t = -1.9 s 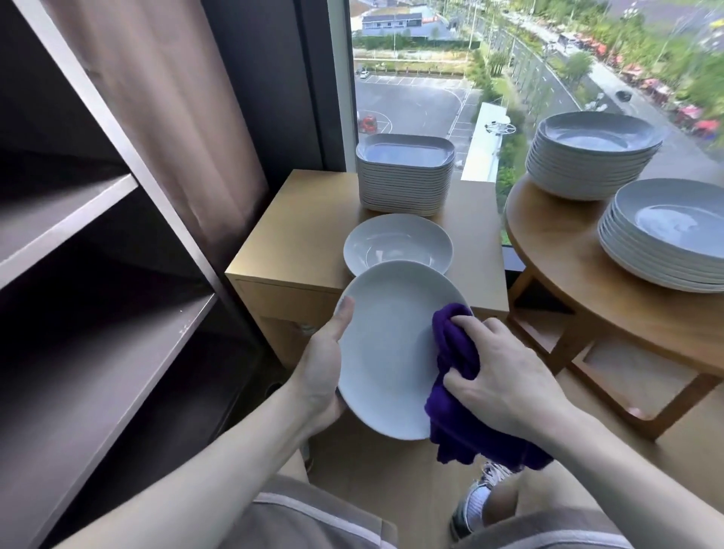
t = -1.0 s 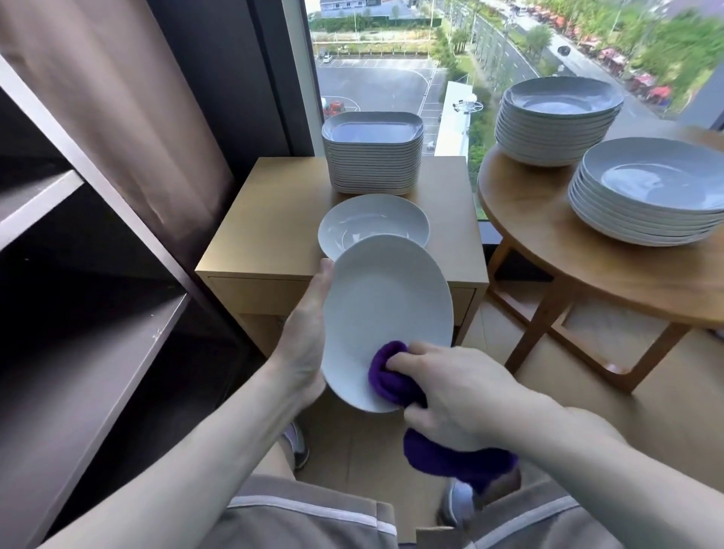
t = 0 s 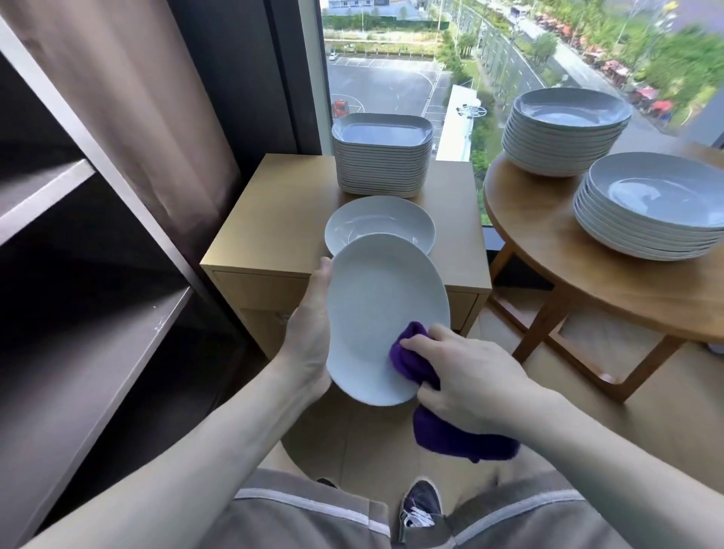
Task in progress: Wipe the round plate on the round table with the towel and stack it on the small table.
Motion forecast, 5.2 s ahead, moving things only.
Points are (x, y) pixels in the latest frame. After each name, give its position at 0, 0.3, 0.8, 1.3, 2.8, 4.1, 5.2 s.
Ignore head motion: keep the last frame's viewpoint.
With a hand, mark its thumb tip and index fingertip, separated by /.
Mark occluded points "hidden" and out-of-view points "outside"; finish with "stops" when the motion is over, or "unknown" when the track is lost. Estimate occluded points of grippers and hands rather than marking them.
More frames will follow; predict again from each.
purple towel: (436, 402) (442, 351) (387, 396) (445, 363) (398, 400) (458, 326) (498, 304)
round white plate: (387, 319) (409, 342) (411, 343) (396, 332) (397, 338) (351, 282) (383, 229)
left hand: (328, 257)/(371, 270) (366, 275)/(402, 282) (354, 278)/(402, 300) (352, 266)/(388, 282) (364, 266)/(392, 296) (296, 269)/(325, 257) (335, 260)/(333, 254)
right hand: (413, 377)/(401, 337) (434, 332)/(436, 282) (385, 411)/(358, 358) (433, 342)/(430, 299) (392, 401)/(376, 358) (453, 313)/(451, 266) (496, 276)/(504, 237)

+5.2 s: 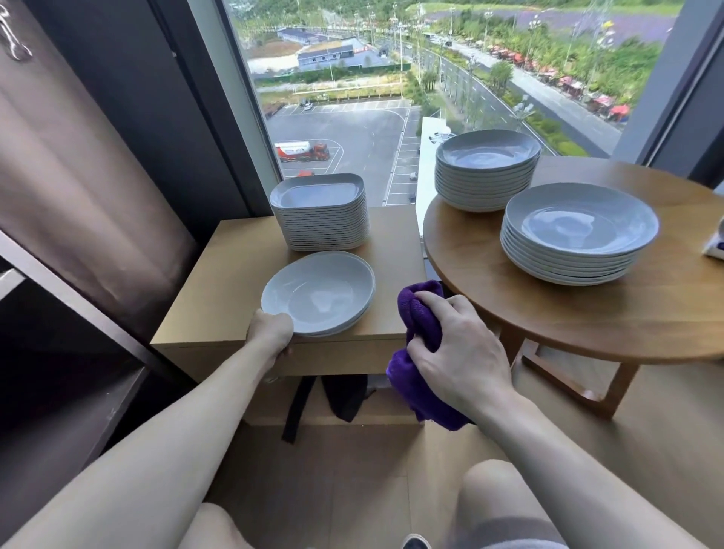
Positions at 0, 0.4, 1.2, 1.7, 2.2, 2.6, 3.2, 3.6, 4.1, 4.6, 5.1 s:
purple towel: (419, 360) (443, 345) (578, 331) (583, 321) (567, 297) (489, 320) (368, 438) (318, 431) (303, 489) (349, 432) (315, 501)
round white plate: (581, 218) (581, 218) (581, 218) (576, 218) (572, 222) (485, 227) (281, 378) (269, 395) (304, 418) (342, 452) (288, 414)
left hand: (276, 326)/(278, 318) (286, 301)/(255, 302) (546, 236)/(540, 258) (547, 246)/(548, 253) (535, 237)/(548, 232) (454, 275)/(465, 269) (261, 449)/(283, 380) (260, 448)/(267, 381) (237, 393)/(301, 400) (266, 402)/(321, 395) (213, 372)/(269, 373)
right hand: (413, 333)/(417, 292) (441, 316)/(448, 277) (605, 285)/(627, 264) (615, 275)/(635, 253) (587, 266)/(611, 225) (499, 298)/(512, 251) (337, 397)/(339, 367) (298, 447)/(314, 365) (303, 521)/(280, 463) (340, 436)/(327, 382) (315, 517)/(297, 476)

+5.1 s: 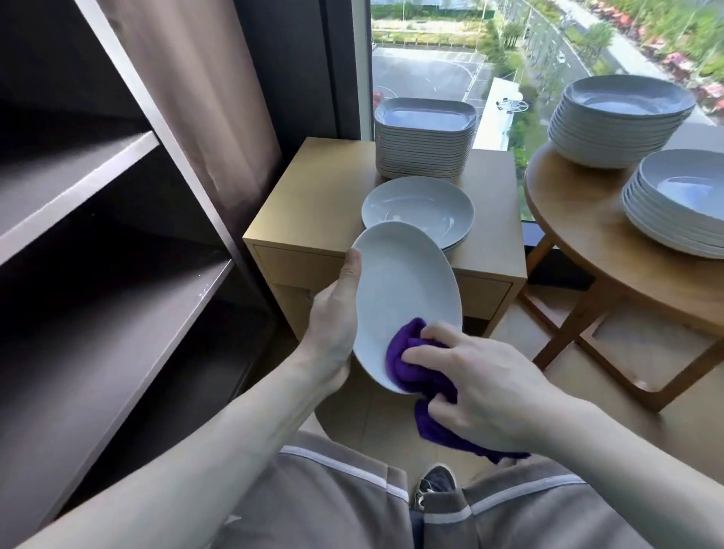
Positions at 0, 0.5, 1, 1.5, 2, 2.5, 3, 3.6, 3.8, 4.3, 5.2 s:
purple towel: (424, 385) (449, 333) (434, 380) (422, 328) (421, 381) (417, 339) (443, 372) (443, 351) (449, 359) (420, 387) (496, 292)
round white plate: (406, 307) (444, 352) (409, 301) (443, 345) (405, 299) (432, 340) (415, 324) (418, 332) (413, 318) (405, 305) (371, 258)
left hand: (357, 247)/(389, 268) (399, 282)/(434, 305) (362, 247)/(393, 263) (403, 277)/(433, 291) (355, 247)/(387, 260) (397, 272)/(424, 293) (381, 259)/(403, 288) (388, 263)/(408, 299) (373, 258)/(400, 280) (359, 248)/(388, 270) (348, 302)/(348, 251)
right hand: (427, 396)/(404, 363) (454, 342)/(432, 289) (431, 388)/(416, 354) (441, 354)/(415, 301) (417, 396)/(398, 351) (433, 361)/(402, 305) (437, 365)/(428, 313) (444, 362)/(432, 311) (446, 364)/(435, 320) (426, 394)/(390, 348) (499, 290)/(495, 238)

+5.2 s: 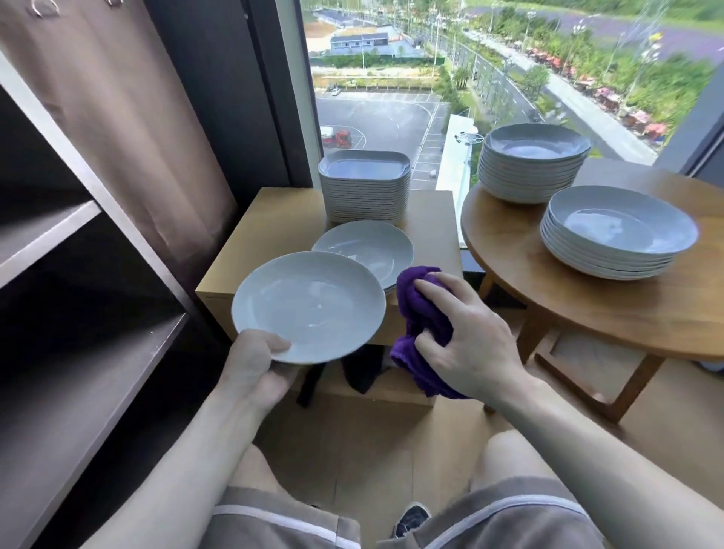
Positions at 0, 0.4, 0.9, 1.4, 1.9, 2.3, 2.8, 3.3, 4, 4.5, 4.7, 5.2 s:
purple towel: (421, 332) (437, 321) (445, 319) (450, 321) (472, 316) (508, 307) (620, 308) (617, 293) (573, 284) (476, 316) (434, 348) (388, 386)
round white plate: (309, 307) (343, 269) (349, 259) (356, 256) stops
round white plate: (622, 220) (622, 220) (622, 220) (622, 220) (622, 220) (622, 220) (622, 220) (620, 213) (538, 187) (417, 283) (384, 306) (371, 349)
left hand: (288, 351)/(287, 301) (323, 304)/(323, 266) (329, 277)/(328, 258) (346, 288)/(322, 276) (358, 278)/(314, 280) (401, 260)/(416, 248) (579, 239)/(571, 260) (586, 234)/(591, 236) (511, 201)/(511, 192) (397, 319)/(415, 275) (364, 344)/(389, 297) (322, 304)/(356, 304)
right hand: (421, 330)/(417, 280) (437, 317)/(434, 269) (441, 311)/(445, 264) (446, 309)/(448, 264) (472, 297)/(475, 258) (515, 283)/(522, 247) (672, 270)/(673, 264) (674, 257)/(674, 249) (593, 254)/(608, 224) (480, 303)/(479, 259) (431, 329)/(429, 285) (386, 369)/(383, 322)

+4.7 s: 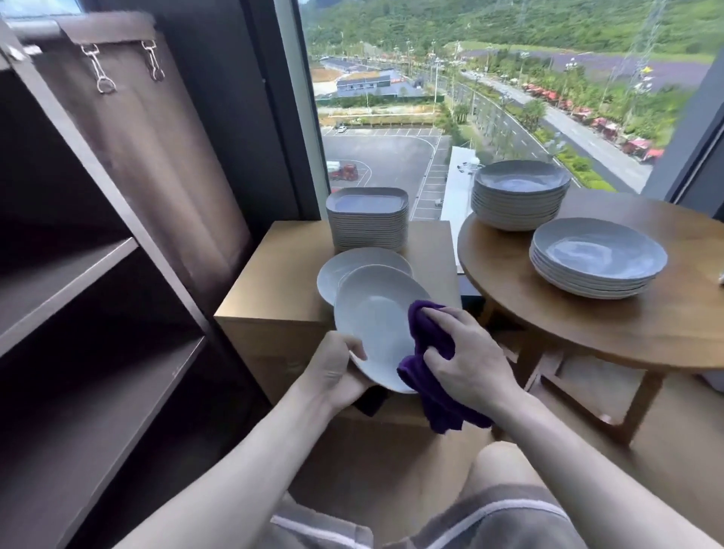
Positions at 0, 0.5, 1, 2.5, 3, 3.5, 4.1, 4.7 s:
purple towel: (430, 364) (390, 400) (348, 423) (402, 392) (344, 430) (390, 409) (342, 425) (399, 376)
round white plate: (385, 327) (370, 367) (369, 368) (356, 369) (365, 377) (350, 365) (371, 385) (356, 376)
left hand: (367, 361)/(389, 319) (329, 325)/(359, 325) (335, 320)/(368, 338) (315, 321)/(349, 336) (331, 324)/(360, 352) (314, 314)/(343, 342) (340, 330)/(362, 357) (327, 318)/(354, 349)
right hand: (427, 347)/(424, 307) (387, 384)/(384, 342) (357, 441)/(331, 401) (402, 400)/(395, 365) (353, 457)/(327, 415) (388, 415)/(375, 385) (356, 448)/(323, 406) (403, 390)/(392, 352)

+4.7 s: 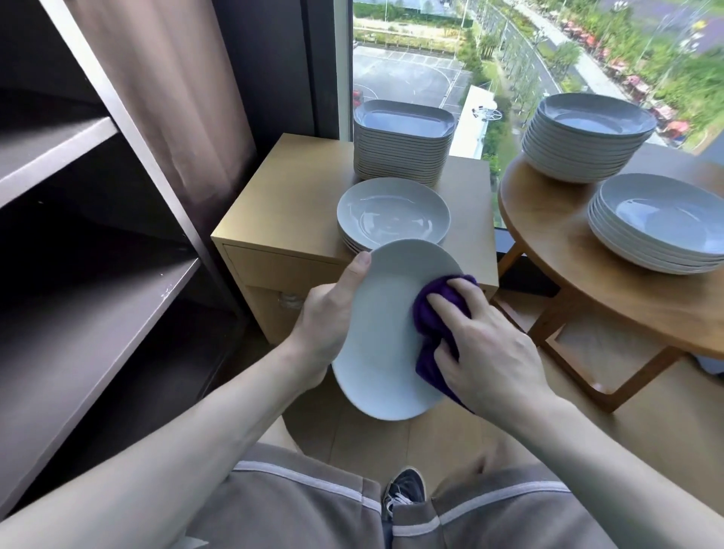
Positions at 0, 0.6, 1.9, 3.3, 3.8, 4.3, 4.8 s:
purple towel: (438, 331) (370, 387) (411, 373) (503, 289) (502, 287) (515, 284) (569, 277)
round white plate: (398, 328) (412, 340) (388, 304) (383, 236) (382, 226) (387, 215) (397, 210)
left hand: (374, 253)/(391, 294) (371, 265)/(401, 296) (354, 234)/(372, 262) (364, 272)/(360, 228) (362, 255)/(358, 235) (370, 247)/(352, 238) (463, 201)/(444, 187)
right hand: (442, 347)/(432, 302) (386, 419)/(348, 381) (407, 388)/(388, 355) (503, 284)/(503, 241) (501, 279)/(502, 237) (516, 272)/(519, 233) (582, 255)/(590, 218)

